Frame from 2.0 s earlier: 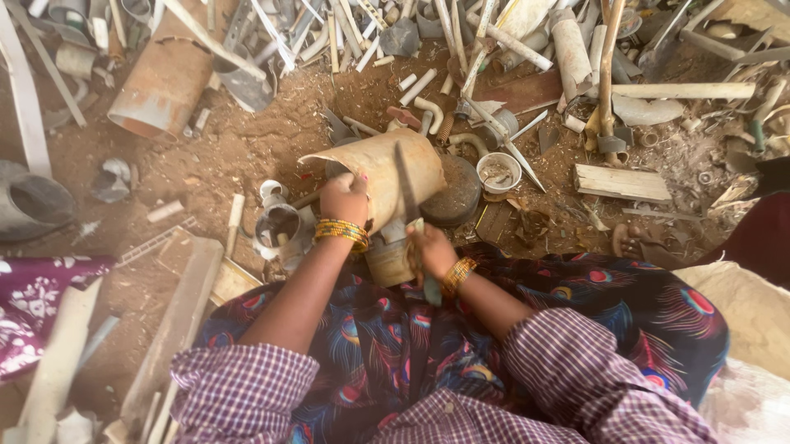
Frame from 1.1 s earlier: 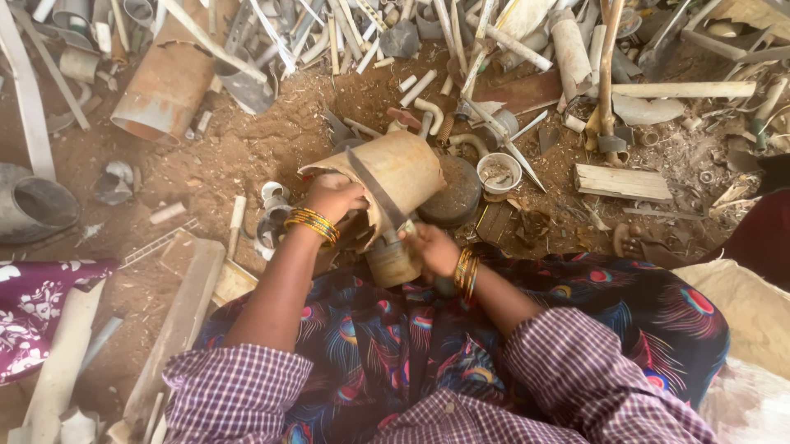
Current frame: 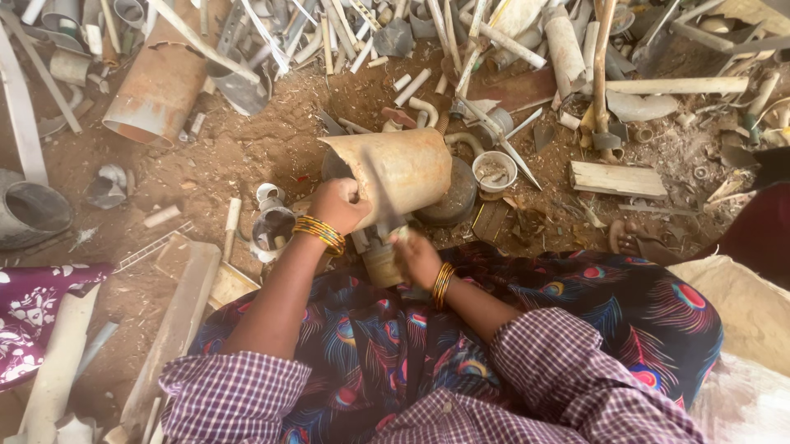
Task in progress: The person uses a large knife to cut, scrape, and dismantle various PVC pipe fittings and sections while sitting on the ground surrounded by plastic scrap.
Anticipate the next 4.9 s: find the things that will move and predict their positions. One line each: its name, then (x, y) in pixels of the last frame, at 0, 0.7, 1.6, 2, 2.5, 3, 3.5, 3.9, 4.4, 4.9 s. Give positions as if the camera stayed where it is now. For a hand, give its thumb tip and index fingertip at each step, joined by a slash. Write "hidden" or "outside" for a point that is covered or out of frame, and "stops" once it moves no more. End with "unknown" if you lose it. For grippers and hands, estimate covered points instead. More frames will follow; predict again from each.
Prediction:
large broken beige PVC pipe section: (390, 175) (394, 182) (398, 177) (396, 177) (399, 195) (401, 196) (392, 195) (392, 188) (387, 190) (379, 182)
large knife with green handle: (390, 216) (397, 214) (399, 208) (421, 202) (393, 219) (422, 201) (397, 217) (425, 205) (425, 208) (404, 213)
left hand: (366, 201)/(350, 205) (373, 212)/(353, 213) (356, 204)/(361, 191) (360, 206)/(365, 198) (369, 240)/(371, 219) (369, 238)/(365, 228) (366, 199)/(366, 195) (362, 193)/(362, 186) (353, 193)/(343, 184) (342, 189)/(334, 183)
right hand: (396, 236)/(391, 246) (406, 232)/(405, 240) (403, 220)/(407, 237) (414, 215)/(409, 239) (401, 231)/(402, 242) (415, 231)/(422, 232) (425, 235)/(428, 233) (434, 231)/(440, 229) (431, 241)/(435, 235) (424, 237)/(432, 225)

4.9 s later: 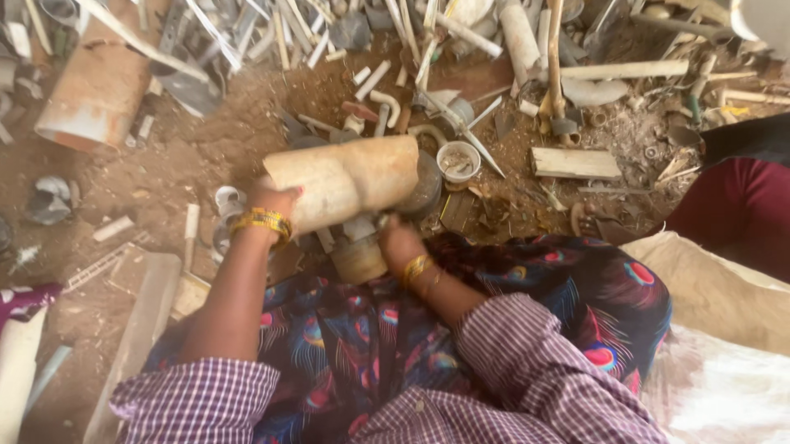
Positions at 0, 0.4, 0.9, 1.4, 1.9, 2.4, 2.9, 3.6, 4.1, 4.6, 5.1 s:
large knife with green handle: (373, 210) (380, 208) (380, 217) (385, 209) (402, 192) (372, 202) (412, 191) (412, 200) (383, 234) (396, 225) (406, 207)
right hand: (395, 233)/(402, 220) (395, 247)/(393, 240) (396, 237)/(396, 225) (399, 240)/(399, 231) (401, 231)/(409, 218) (408, 224)/(411, 214) (408, 226)/(415, 220) (403, 238)/(407, 237) (400, 262)/(402, 256) (401, 251)/(408, 250) (405, 235)/(412, 232)

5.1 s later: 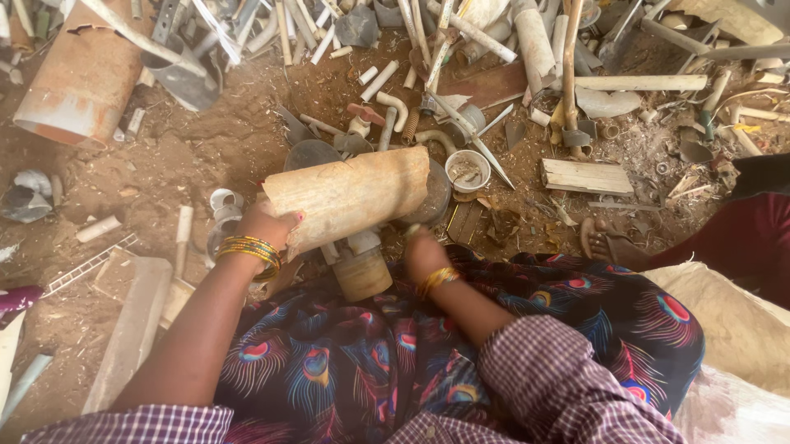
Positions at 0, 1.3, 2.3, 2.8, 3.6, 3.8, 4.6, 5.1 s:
large knife with green handle: (407, 220) (380, 226) (383, 232) (387, 229) (444, 211) (423, 220) (402, 229) (370, 242)
left hand: (301, 215)/(287, 210) (306, 226)/(296, 233) (304, 220)/(294, 216) (303, 220)/(290, 224) (308, 224)/(291, 225) (315, 224)/(298, 230) (330, 216)/(323, 220) (326, 213)/(324, 212)
right hand: (405, 249)/(412, 246) (409, 252)/(412, 250) (405, 258)/(405, 252) (405, 259)/(411, 256) (431, 226)/(436, 225) (405, 275)/(411, 259) (395, 255)/(395, 259) (379, 267)/(387, 265)

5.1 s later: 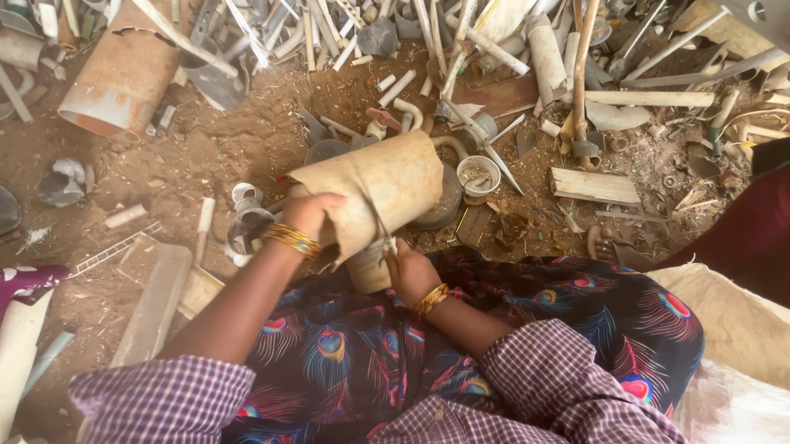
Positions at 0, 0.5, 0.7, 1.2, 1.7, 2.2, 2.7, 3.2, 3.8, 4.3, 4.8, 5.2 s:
large broken beige PVC pipe section: (368, 191) (347, 197) (334, 196) (321, 186) (316, 180) (317, 183) (317, 180) (316, 184) (315, 180) (312, 181) (311, 184) (351, 169)
large knife with green handle: (381, 229) (383, 227) (375, 228) (379, 223) (377, 228) (370, 256) (368, 255) (383, 247) (385, 243) (365, 263) (391, 243) (399, 232)
left hand: (342, 197)/(340, 196) (320, 186)/(319, 183) (307, 189)/(307, 181) (303, 168)/(253, 138) (298, 149)/(251, 127) (294, 146)/(259, 132) (289, 144)/(248, 127) (286, 144)/(244, 126) (287, 143)/(237, 123) (280, 142)/(242, 129) (294, 161)/(243, 135) (331, 164)/(319, 163)
right hand: (389, 253)/(396, 253) (385, 258)/(391, 248) (378, 256)/(383, 243) (382, 251)/(389, 252) (378, 263)/(383, 272) (370, 275)/(377, 281) (369, 288)/(370, 287) (369, 296)/(375, 281) (371, 292)/(375, 287) (369, 291)/(376, 292) (376, 271)/(377, 282) (379, 258)/(383, 261)

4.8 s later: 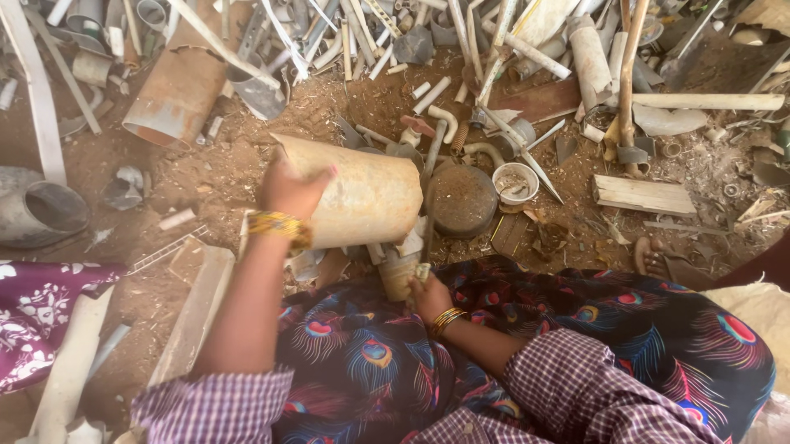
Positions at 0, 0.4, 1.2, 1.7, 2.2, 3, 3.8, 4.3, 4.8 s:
large broken beige PVC pipe section: (348, 195) (387, 181) (363, 191) (361, 194) (355, 191) (345, 203) (342, 201) (348, 194) (352, 193)
large knife with green handle: (426, 253) (434, 242) (401, 246) (427, 246) (406, 250) (398, 259) (403, 253) (421, 237) (416, 233)
left hand: (333, 173)/(285, 147) (368, 176)/(356, 175) (320, 162)/(309, 167) (316, 163)/(306, 170) (311, 163)/(300, 171) (293, 167)/(283, 170) (293, 168)/(284, 173) (299, 168)/(290, 172) (312, 173)/(305, 180)
right hand: (410, 281)/(411, 291) (414, 268)/(418, 271) (407, 275)/(407, 273) (412, 278)/(415, 284) (405, 281)/(409, 284) (402, 298)/(408, 300) (413, 273)/(420, 274) (422, 274)/(421, 279) (409, 273)/(410, 277)

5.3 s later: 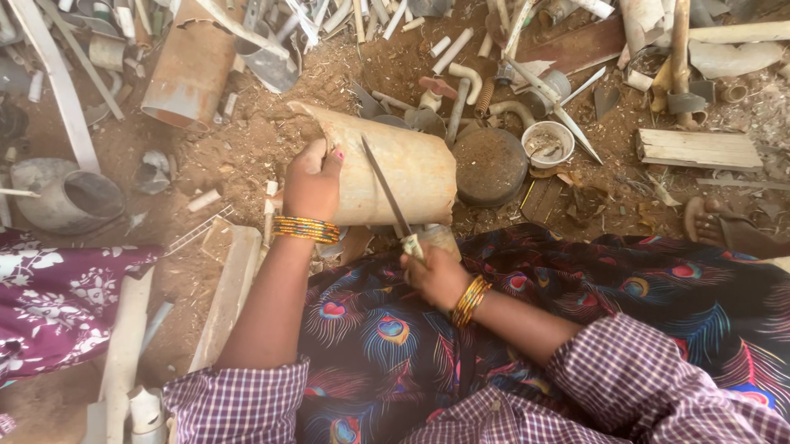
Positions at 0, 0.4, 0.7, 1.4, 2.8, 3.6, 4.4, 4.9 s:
large broken beige PVC pipe section: (377, 173) (371, 178) (365, 186) (367, 188) (334, 184) (352, 177) (352, 189) (362, 181)
large knife with green handle: (404, 226) (426, 218) (419, 226) (452, 213) (399, 233) (402, 235) (366, 249) (412, 213)
left hand: (342, 151)/(336, 150) (341, 151)/(335, 160) (350, 152)/(342, 153) (368, 213)/(353, 156) (321, 162)/(314, 166) (328, 154)/(325, 155) (278, 149)/(281, 149) (332, 150)/(321, 156)
right hand: (413, 247)/(412, 249) (420, 240)/(423, 255) (417, 251)/(418, 262) (440, 234)/(441, 249) (406, 251)/(408, 259) (409, 252)/(409, 261) (377, 275)/(389, 270) (405, 243)/(409, 244)

